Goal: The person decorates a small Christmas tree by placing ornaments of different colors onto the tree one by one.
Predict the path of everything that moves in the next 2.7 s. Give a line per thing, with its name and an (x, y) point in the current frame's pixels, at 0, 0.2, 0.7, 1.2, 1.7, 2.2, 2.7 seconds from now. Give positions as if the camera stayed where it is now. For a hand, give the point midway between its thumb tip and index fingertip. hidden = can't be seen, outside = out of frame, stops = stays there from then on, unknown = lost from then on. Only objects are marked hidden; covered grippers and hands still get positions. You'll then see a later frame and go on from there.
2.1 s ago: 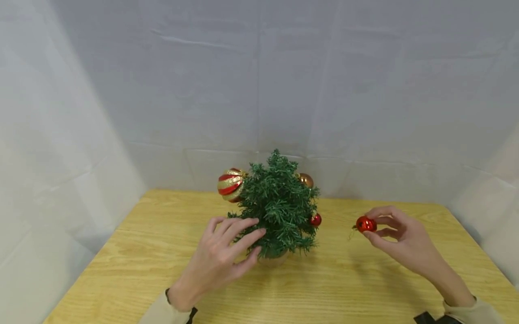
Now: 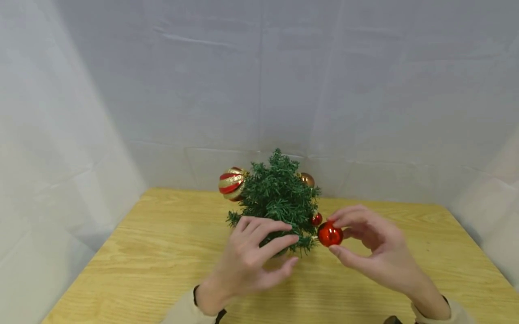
shiny red ball ornament: (330, 234) (326, 236) (321, 237) (327, 238) (332, 248) stops
right hand: (325, 237) (320, 238) (315, 240) (316, 238) (302, 246) (297, 250) (300, 242)

